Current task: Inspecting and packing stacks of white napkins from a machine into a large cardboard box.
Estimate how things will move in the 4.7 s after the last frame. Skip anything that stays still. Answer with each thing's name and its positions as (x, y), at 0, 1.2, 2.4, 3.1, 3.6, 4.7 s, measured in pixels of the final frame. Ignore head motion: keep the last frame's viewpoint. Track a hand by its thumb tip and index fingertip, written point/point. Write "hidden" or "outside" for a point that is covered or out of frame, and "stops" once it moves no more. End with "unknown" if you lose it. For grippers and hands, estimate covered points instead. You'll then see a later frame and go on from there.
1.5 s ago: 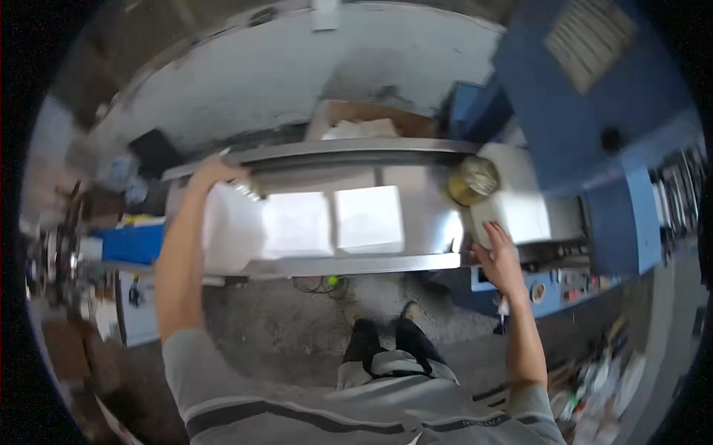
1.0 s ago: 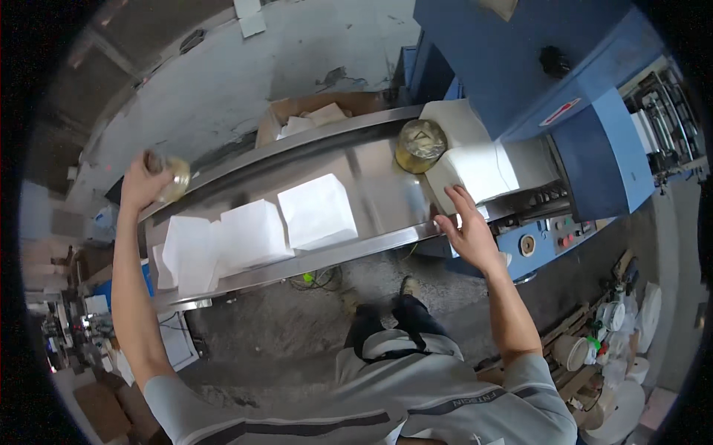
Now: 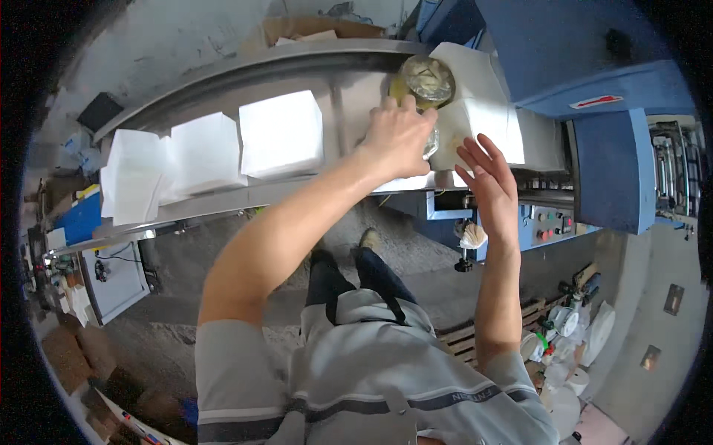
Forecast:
thick stack of white napkins: (136, 175) (136, 175) (119, 196) (153, 143) (172, 110) (155, 85)
left hand: (420, 162)/(428, 115) (167, 185)/(196, 160) (116, 238)/(126, 198) (170, 162)/(165, 139) (154, 157)/(159, 125) (153, 123)/(170, 99)
right hand: (482, 168)/(483, 137) (321, 198)/(312, 196) (156, 131)/(163, 146) (193, 157)/(206, 97) (218, 89)/(232, 46) (141, 77)/(172, 35)

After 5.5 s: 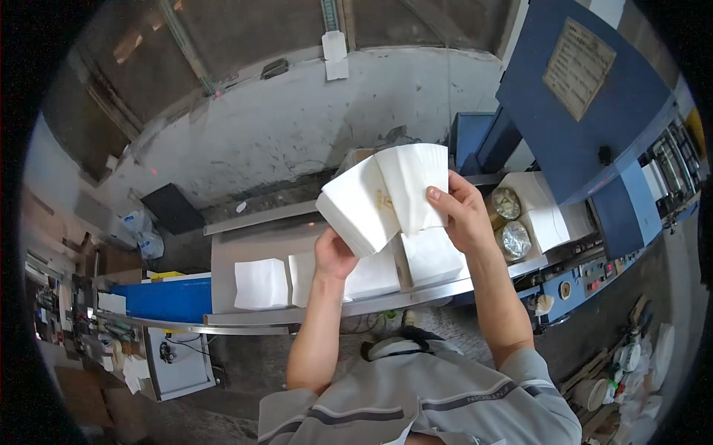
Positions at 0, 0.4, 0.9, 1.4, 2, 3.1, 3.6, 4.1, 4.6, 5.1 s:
thick stack of white napkins: (385, 197) (386, 196) (380, 202) (370, 204) (367, 205) (396, 228) (392, 208) (410, 204) (402, 195) (413, 193)
left hand: (340, 223)/(355, 205) (338, 220)/(355, 202) (334, 225)/(351, 204) (323, 228)/(347, 207) (336, 227)/(350, 200) (379, 240)/(375, 220) (365, 226)/(381, 213) (383, 230)/(370, 202) (408, 226)/(396, 200) (402, 216)/(401, 200)
right hand: (434, 190)/(426, 173) (437, 189)/(427, 173) (432, 195)/(421, 178) (428, 194)/(414, 179) (389, 250)/(385, 224) (430, 216)/(427, 183) (414, 238)/(429, 189) (422, 218)/(442, 191) (412, 237)/(434, 200) (426, 227)/(444, 198)

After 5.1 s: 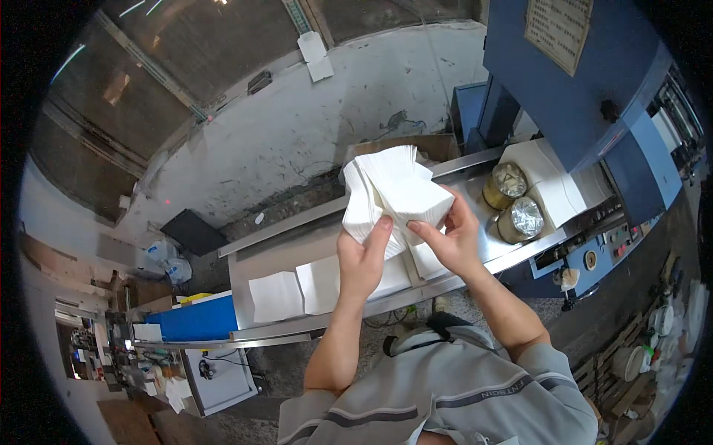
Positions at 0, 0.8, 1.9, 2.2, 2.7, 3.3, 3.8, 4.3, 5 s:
thick stack of white napkins: (396, 191) (421, 187) (419, 189) (413, 193) (412, 196) (397, 205) (361, 249) (362, 243) (453, 199)
small stack of white napkins: hidden (359, 204) (328, 206) (268, 253) (229, 283) (248, 284) stops
left hand: (385, 219)/(385, 201) (376, 215)/(375, 199) (304, 216)/(316, 215) (249, 268)/(256, 255) (222, 296)/(214, 285) (254, 303)/(248, 288) (321, 234)/(344, 225) (323, 238)/(351, 216) (353, 195)/(366, 191)
right hand: (416, 225)/(432, 189) (451, 194)/(454, 174) (456, 190)/(445, 179) (454, 193)/(442, 184) (450, 194)/(434, 189) (434, 201)/(419, 197) (365, 233)/(366, 215) (386, 214)/(390, 195) (487, 181)/(469, 173)

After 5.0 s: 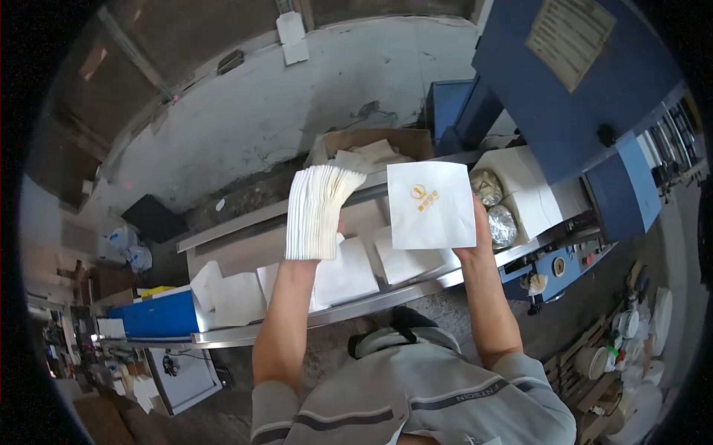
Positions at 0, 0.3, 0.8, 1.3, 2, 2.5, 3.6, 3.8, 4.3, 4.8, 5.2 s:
thick stack of white napkins: (431, 206) (454, 203) (450, 203) (444, 203) (377, 229) (379, 221) (383, 224) (386, 232) (369, 236) (374, 237) (376, 240)
small stack of white napkins: (317, 209) (349, 184) (345, 172) (345, 154) hidden hidden hidden hidden hidden hidden hidden
left hand: (321, 195)/(336, 190) (324, 161)/(333, 160) (321, 165)/(321, 157) (325, 142)/(307, 133) (361, 202)/(394, 192) (331, 203)/(362, 194) (369, 203)/(381, 195) (347, 204)/(370, 196) (350, 214)/(376, 206) (370, 218)/(387, 207) (358, 220)/(384, 207)
right hand: (469, 190)/(450, 179) (492, 194)/(473, 182) (487, 192)/(469, 182) (481, 193)/(464, 181) (419, 206)/(419, 188) (452, 197)/(445, 187) (416, 253)/(412, 220) (405, 239)/(398, 223) (416, 228)/(405, 218) (426, 230)/(412, 221) (433, 230)/(418, 218)

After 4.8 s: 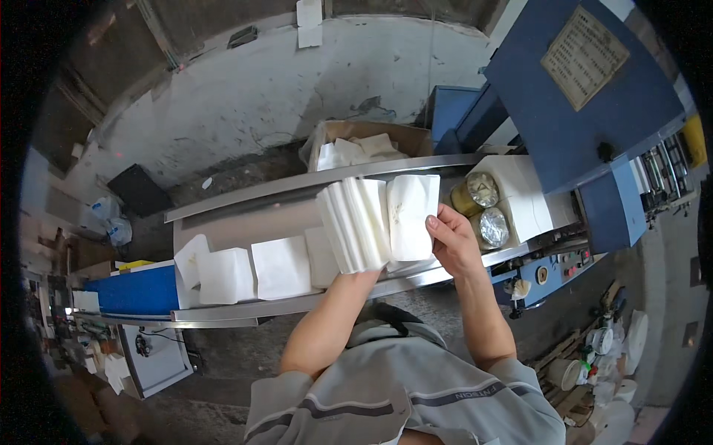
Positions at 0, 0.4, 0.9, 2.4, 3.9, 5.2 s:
thick stack of white napkins: (379, 221) (382, 224) (393, 224) (386, 166) hidden hidden
left hand: (376, 203)/(393, 194) (365, 202)/(391, 193) (380, 204)/(399, 194) (377, 173)/(372, 161) (350, 406)/(350, 408) (328, 344)/(326, 356)
right hand: (434, 218)/(419, 208) (440, 218)/(426, 206) (443, 223)/(434, 215) (499, 245)/(483, 240) (364, 203)/(367, 211) (387, 204)/(390, 200)

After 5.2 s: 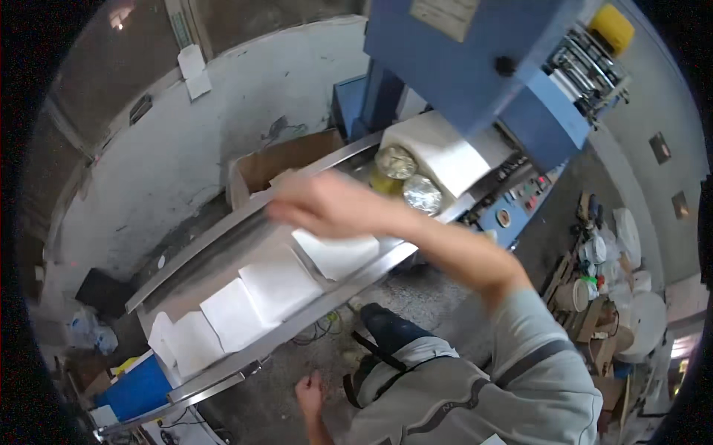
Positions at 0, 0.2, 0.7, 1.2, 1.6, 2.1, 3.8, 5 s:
foil-topped cylindrical metal weight: (421, 196) (421, 196) (421, 196) (419, 198) (417, 198) (398, 196) (413, 201) (413, 201)
single white napkin with gold logo: hidden hidden hidden (435, 188) (435, 191) (424, 223) (416, 238) (434, 197)
left hand: (321, 373)/(324, 385) (335, 363)/(338, 373) (439, 264)/(420, 252) (435, 216)/(421, 180) (430, 215)/(416, 182) (410, 221)/(391, 195) (405, 234)/(401, 226) (429, 186)/(425, 178)
right hand: (288, 217)/(292, 212) (402, 325)/(400, 319) (456, 290)/(453, 283) (449, 216)/(450, 210) (449, 212)/(449, 206) (431, 264)/(433, 252) (447, 211)/(436, 204) (444, 211)/(438, 210)

